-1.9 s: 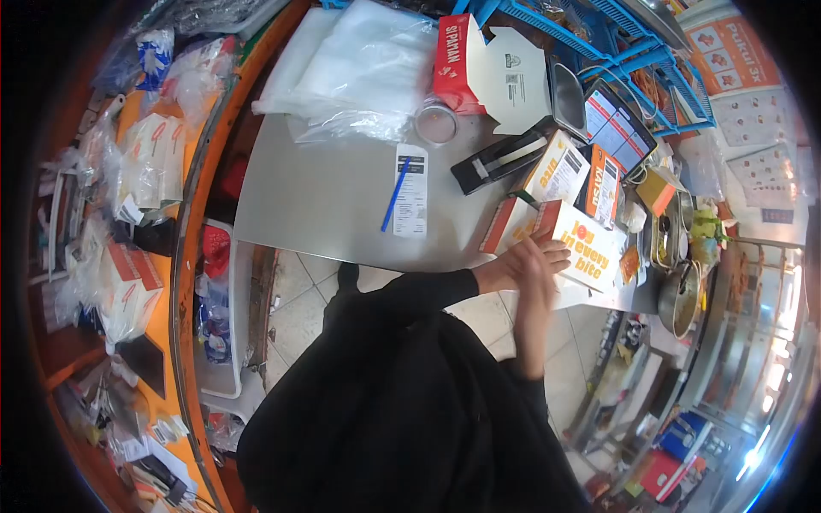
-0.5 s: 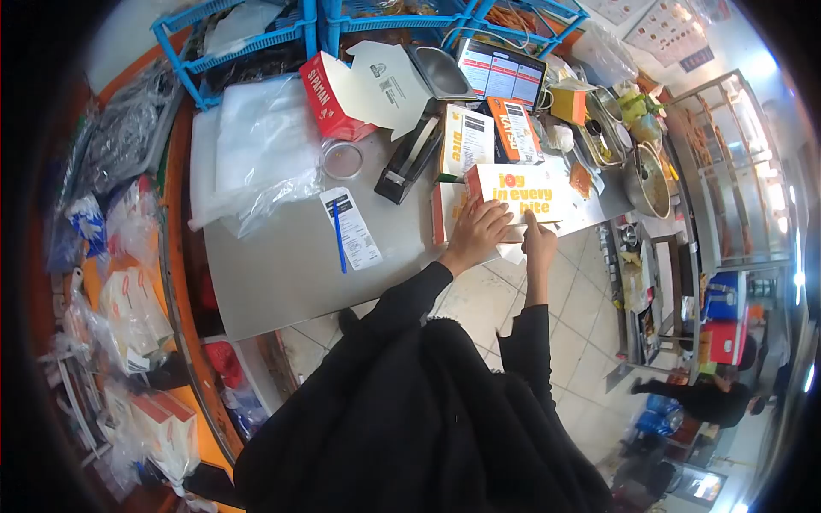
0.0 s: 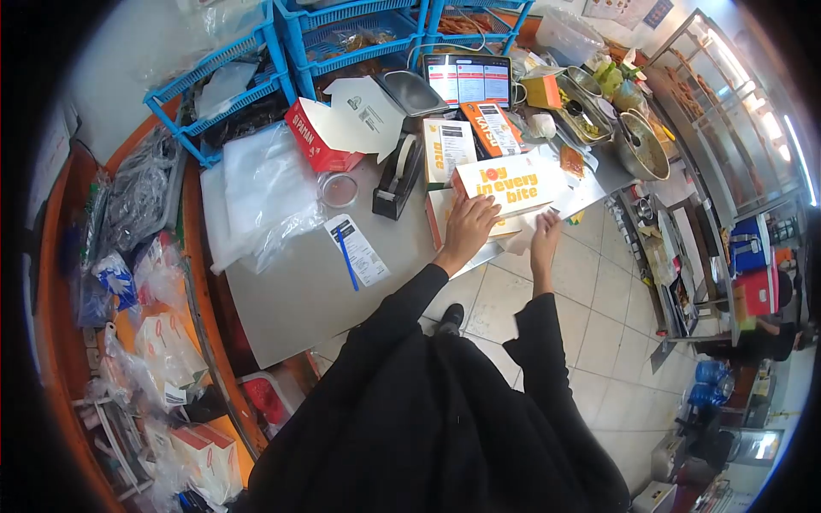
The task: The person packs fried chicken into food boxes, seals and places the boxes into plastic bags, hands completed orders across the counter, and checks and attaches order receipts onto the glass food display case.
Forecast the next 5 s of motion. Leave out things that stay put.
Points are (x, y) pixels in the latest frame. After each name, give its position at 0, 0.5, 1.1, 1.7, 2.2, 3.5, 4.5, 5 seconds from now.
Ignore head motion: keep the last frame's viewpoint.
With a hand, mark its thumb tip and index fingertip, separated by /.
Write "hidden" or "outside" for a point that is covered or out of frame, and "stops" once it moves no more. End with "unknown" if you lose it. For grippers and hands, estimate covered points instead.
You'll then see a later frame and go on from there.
large white 'joy in every bite' box: (503, 185) (470, 203) stops
large white food box with green side: (444, 221) (487, 237) (501, 209) stops
small 'joy in every bite' box: (543, 91) (543, 91) (543, 91) (543, 91) (590, 173) (680, 167) (646, 111) (646, 111)
flat white cardboard sheet: (525, 235) (527, 217) (514, 201) (523, 197) (568, 183) hidden hidden hidden
crumpled clear plastic bag: hidden hidden hidden hidden hidden hidden (651, 77) (605, 76)
left hand: (498, 219)/(499, 208) (458, 243)/(459, 230) (532, 235)/(534, 220) (544, 234)/(533, 212) (602, 183)/(586, 171) (679, 153)/(678, 148) (666, 149)/(664, 140) (664, 143)/(661, 139)
right hand: (533, 214)/(540, 214) (534, 224)/(538, 216) (550, 220)/(544, 221) (558, 106)/(559, 102) (607, 220)/(610, 209) (690, 152)/(688, 147) (666, 98)/(667, 90) (601, 69)/(594, 67)

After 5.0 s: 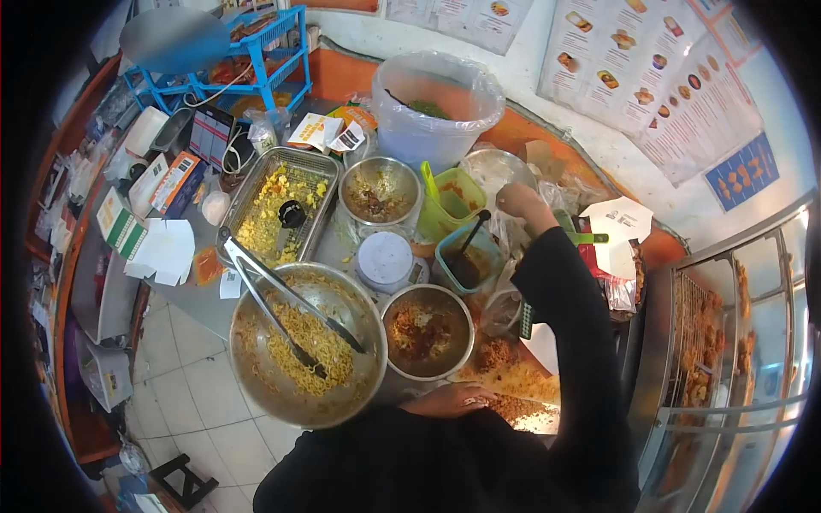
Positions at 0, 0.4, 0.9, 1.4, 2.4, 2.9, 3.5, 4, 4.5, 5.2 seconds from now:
crumpled clear plastic bag: (511, 221) (534, 155) (498, 175) (498, 175) hidden hidden hidden hidden hidden hidden
left hand: (482, 407)/(492, 397) (466, 405)/(479, 398) (463, 405)/(477, 398) (459, 404)/(469, 395) outside outside outside outside outside outside
right hand: (506, 201)/(498, 192) (571, 174)/(571, 170) (608, 156)/(607, 151) (579, 334)/(580, 322) outside outside outside outside outside unknown

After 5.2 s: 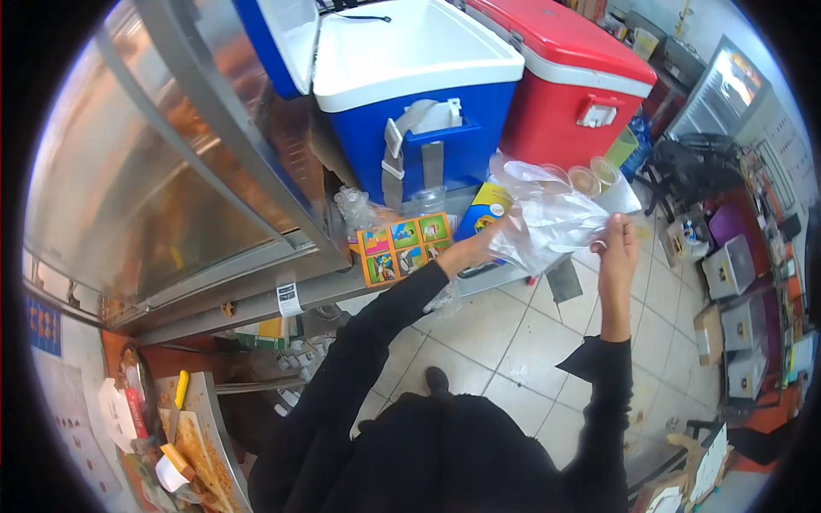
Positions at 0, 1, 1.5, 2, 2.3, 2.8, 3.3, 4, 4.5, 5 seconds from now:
clear plastic glove: (549, 218) (416, 298) (352, 375) (312, 424) (311, 451) (257, 446) (235, 411) (200, 272) (194, 262) (204, 271)
sliding glass door: (167, 192) (167, 192) (167, 192) (167, 192) (167, 192) (167, 192) (167, 192) (167, 192) (163, 150) (137, 184)
left hand: (514, 214)/(531, 211) (382, 322)/(386, 314) (317, 387)/(338, 382) (315, 442)/(313, 440) (294, 451)/(292, 448) (273, 485)/(268, 485) (252, 441)/(245, 441) (195, 296)/(181, 287) (160, 254)/(140, 246) (127, 276)/(112, 275)
right hand: (617, 217)/(606, 220) (451, 257)/(443, 257) (389, 358)/(387, 345) (328, 436)/(339, 427) (328, 457)/(339, 455) (267, 446)/(263, 426) (244, 396)/(221, 380) (181, 256)/(204, 209) (183, 235)/(192, 204) (191, 229)/(212, 211)

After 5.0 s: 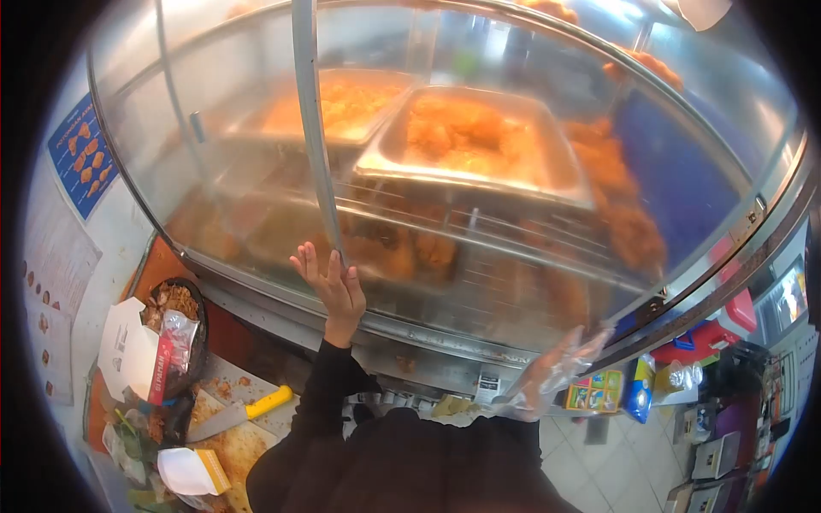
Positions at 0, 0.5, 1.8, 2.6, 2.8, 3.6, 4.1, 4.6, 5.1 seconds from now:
small 'joy in every bite' box: (192, 471) (192, 471) (192, 471) (192, 471) (192, 471) (194, 470) (199, 464) (208, 459) (226, 445)
clear plastic glove: (554, 372) (399, 307) hidden (405, 50) (456, 87) (204, 466) (226, 475) (487, 67) (444, 87)
sliding glass door: (488, 192) (285, 156) (268, 121) (233, 144) (248, 198) stops
fried chicken pieces: hidden hidden hidden hidden (413, 51) (187, 466) (209, 487) (220, 473) (242, 453)
left hand: (352, 269)/(332, 250) (383, 301)/(381, 273) (376, 284)/(386, 281) (363, 269)/(380, 259) (369, 310)/(381, 292) (238, 484)/(232, 486) (247, 488)/(239, 489) (212, 479)/(205, 482) (213, 462)/(214, 461)
right hand: (578, 331)/(611, 334) (389, 289)/(383, 262) (359, 104)/(360, 102) (369, 61)/(372, 55) (424, 88)/(427, 86) (183, 473)/(185, 464) (211, 480)/(204, 464) (468, 63)/(466, 53) (357, 67)/(354, 66)

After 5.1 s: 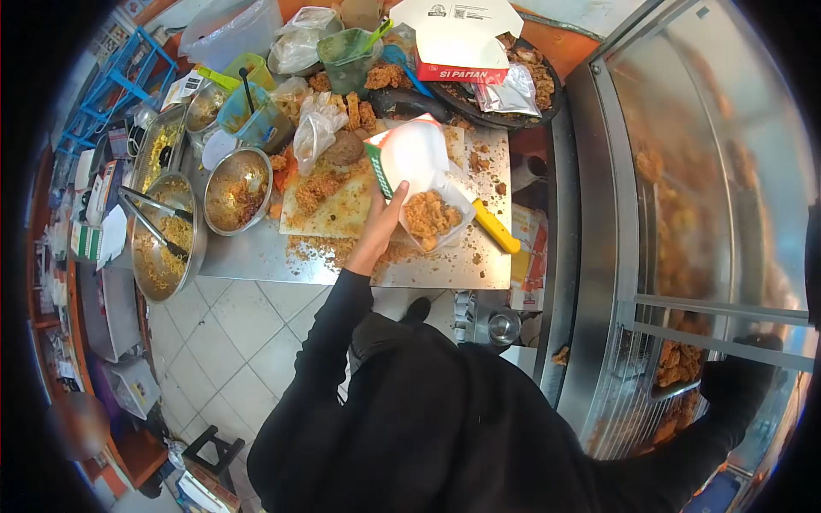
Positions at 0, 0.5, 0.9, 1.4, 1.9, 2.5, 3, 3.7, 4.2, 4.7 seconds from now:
small 'joy in every bite' box: (421, 186) (510, 221) (540, 267) (535, 289) (572, 287) (548, 300) (305, 319) (132, 350) (91, 286) (68, 258)
clear plastic glove: (771, 396) (769, 401) (588, 399) (751, 410) (702, 417) (659, 365) (555, 493) (114, 135) (142, 113) (136, 133)
fried chicken pieces: (431, 217) (499, 250) (521, 297) (522, 301) (557, 309) (533, 322) (329, 334) (153, 349) (104, 292) (73, 273)
fried chicken piece: hidden hidden (573, 343) (528, 283) (555, 292) (522, 313) (315, 329) (150, 352) (102, 290) (72, 268)
left hand: (404, 183)/(392, 174) (474, 191)/(482, 186) (501, 226)/(523, 229) (483, 255)/(505, 243) (535, 259)/(549, 254) (501, 272)/(520, 255) (261, 318)/(286, 291) (135, 363)/(144, 349) (92, 296)/(102, 289) (69, 260)/(75, 255)
right hand: (780, 273)/(779, 266) (782, 376)/(789, 360) (596, 367)/(612, 338) (763, 395)/(774, 379) (724, 389)/(739, 365) (688, 340)/(690, 335) (554, 352)/(566, 341) (144, 136)/(150, 125) (152, 117)/(162, 110) (125, 143)/(142, 143)

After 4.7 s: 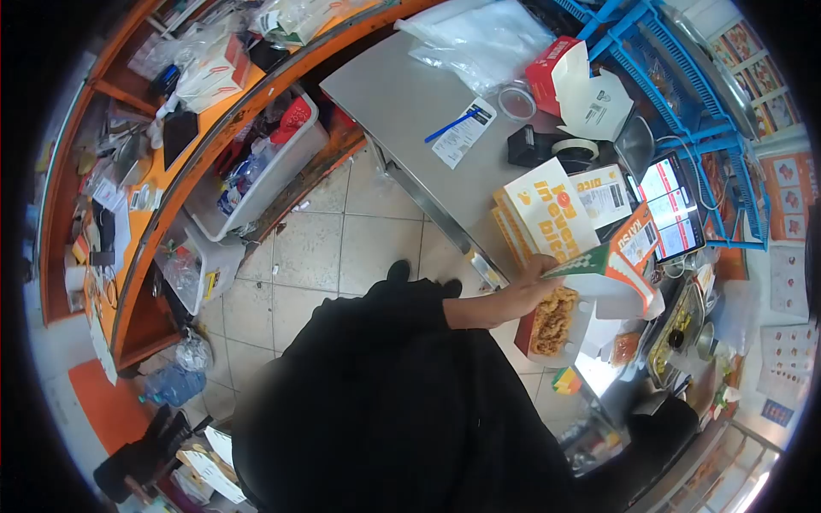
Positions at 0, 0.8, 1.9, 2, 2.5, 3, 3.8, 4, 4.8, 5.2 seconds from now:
small 'joy in every bite' box: (584, 295) (620, 327) (600, 336) (597, 339) (598, 339) (615, 351) (374, 91) (380, 90) (392, 79) (377, 99)
clear plastic glove: (714, 363) (699, 381) (699, 381) (699, 381) (699, 381) (699, 381) hidden hidden hidden hidden
fried chicken pieces: (553, 322) (596, 324) hidden hidden hidden hidden hidden hidden hidden hidden
left hand: (561, 279)/(560, 272) (624, 303)/(648, 289) (599, 334)/(589, 327) (598, 340)/(589, 336) (593, 347)/(582, 343) (611, 360)/(613, 331) (357, 86)/(369, 90) (367, 81)/(380, 88) (371, 66)/(386, 77) (361, 88)/(379, 106)
right hand: (713, 362)/(704, 357) (638, 339)/(664, 335) (603, 352)/(600, 356) (599, 351)/(593, 359) (604, 352)/(602, 346) (615, 369)/(615, 370) (538, 145)/(532, 149) (523, 146)/(509, 148) (376, 112)/(387, 119) (449, 138)/(463, 131)

